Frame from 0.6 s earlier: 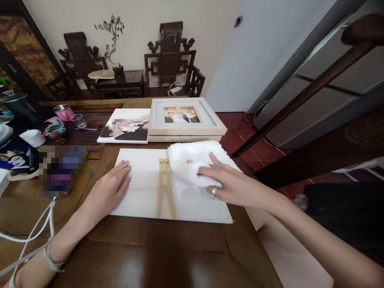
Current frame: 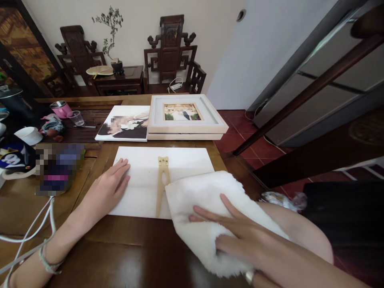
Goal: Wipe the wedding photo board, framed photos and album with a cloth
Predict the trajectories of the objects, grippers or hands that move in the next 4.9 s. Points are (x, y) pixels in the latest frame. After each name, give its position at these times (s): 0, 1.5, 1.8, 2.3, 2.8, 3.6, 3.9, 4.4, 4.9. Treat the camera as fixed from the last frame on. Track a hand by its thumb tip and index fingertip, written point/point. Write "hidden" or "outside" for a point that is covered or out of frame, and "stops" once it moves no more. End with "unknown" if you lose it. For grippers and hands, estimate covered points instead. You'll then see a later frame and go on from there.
white fluffy cloth: (211, 216) (182, 204) (176, 184) (175, 192) (165, 159) (160, 162) (136, 184) (162, 155) (179, 147)
left hand: (130, 177)/(132, 166) (130, 177)/(132, 166) (130, 177)/(132, 166) (129, 178)/(131, 167) (129, 177)/(132, 167) (124, 169)/(126, 156) (104, 155)/(109, 145) (125, 172)/(131, 165) (129, 174)/(131, 165)
right hand: (253, 264)/(222, 265) (179, 240)/(160, 239) (181, 216)/(156, 210) (159, 229)/(147, 220) (156, 183)/(142, 174) (145, 185)/(135, 176) (124, 220)/(115, 212) (154, 172)/(140, 170) (179, 161)/(165, 164)

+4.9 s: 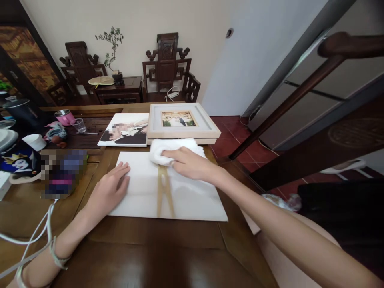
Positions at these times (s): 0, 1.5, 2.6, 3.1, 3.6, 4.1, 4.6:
white fluffy cloth: (176, 151) (199, 182) (202, 192) (193, 168) (199, 180) (203, 203) (201, 196)
left hand: (130, 177)/(132, 169) (126, 177)/(130, 167) (125, 176)/(128, 166) (125, 177)/(129, 166) (126, 176)/(129, 165) (125, 187)/(129, 175) (124, 190)/(128, 177)
right hand: (176, 164)/(164, 167) (205, 207)/(183, 200) (201, 217)/(180, 207) (189, 186)/(173, 178) (192, 202)/(178, 192) (203, 231)/(182, 222) (195, 219)/(179, 209)

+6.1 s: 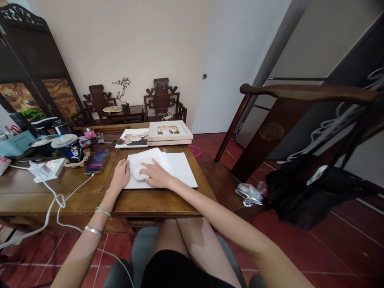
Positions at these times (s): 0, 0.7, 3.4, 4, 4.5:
white fluffy cloth: (148, 163) (186, 169) (181, 176) stops
dark wedding photo board with white back and stand: (159, 171) (158, 170) (122, 169) (120, 155) (121, 138)
left hand: (127, 167)/(130, 161) (130, 163)/(130, 163) (113, 197)/(111, 197) (112, 179)/(110, 176) (124, 160)/(116, 165)
right hand: (149, 178)/(139, 177) (190, 182)/(183, 183) (138, 150)/(138, 143) (136, 137)/(137, 136) (136, 137)/(136, 135)

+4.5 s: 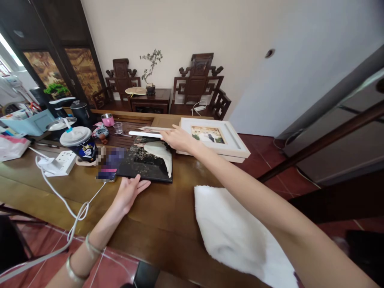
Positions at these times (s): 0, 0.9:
white wedding portrait album: (152, 132) (155, 139)
left hand: (142, 173)/(132, 178) (153, 154)/(151, 151)
right hand: (162, 138)/(162, 135) (163, 154)/(159, 146)

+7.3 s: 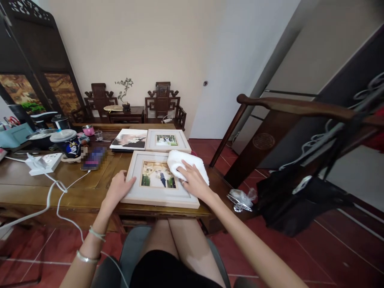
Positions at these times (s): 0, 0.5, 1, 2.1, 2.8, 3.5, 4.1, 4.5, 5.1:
white fluffy cloth: (187, 166) (184, 164) (180, 162) (182, 155) (183, 164) (186, 183) (186, 187) (181, 166) (179, 184)
left hand: (133, 178)/(129, 174) (131, 179)/(138, 168) stops
right hand: (188, 182)/(175, 172) (187, 179)/(173, 168) (181, 175)/(166, 168) (183, 165)/(169, 162) (189, 178)/(170, 171) (196, 204)/(172, 194) (193, 208)/(171, 200) (182, 179)/(167, 168) (182, 203)/(163, 198)

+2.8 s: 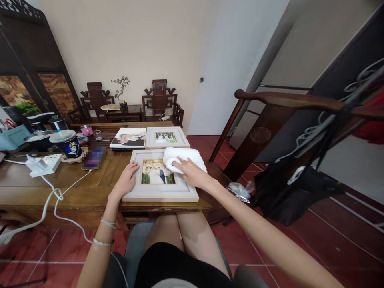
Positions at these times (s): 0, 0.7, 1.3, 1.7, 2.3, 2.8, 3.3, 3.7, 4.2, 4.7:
white fluffy cloth: (184, 160) (187, 178) (187, 181) (181, 162) (180, 179) (182, 182) (153, 172) (154, 162) (154, 146) (180, 148)
left hand: (133, 175)/(141, 166) (137, 171)/(141, 165) (137, 171)/(140, 165) (137, 172)/(140, 165) (138, 172)/(141, 165) (138, 171)/(141, 165) (132, 163)/(135, 157) (136, 164)/(137, 158) (140, 172)/(143, 166) (134, 175)/(144, 168)
right hand: (189, 173)/(171, 167) (197, 197)/(174, 189) (195, 201)/(173, 194) (183, 174)/(168, 164) (184, 197)/(165, 193) (181, 195)/(169, 194) (149, 186)/(139, 186) (149, 174)/(140, 173) (151, 158)/(143, 154) (178, 154)/(170, 157)

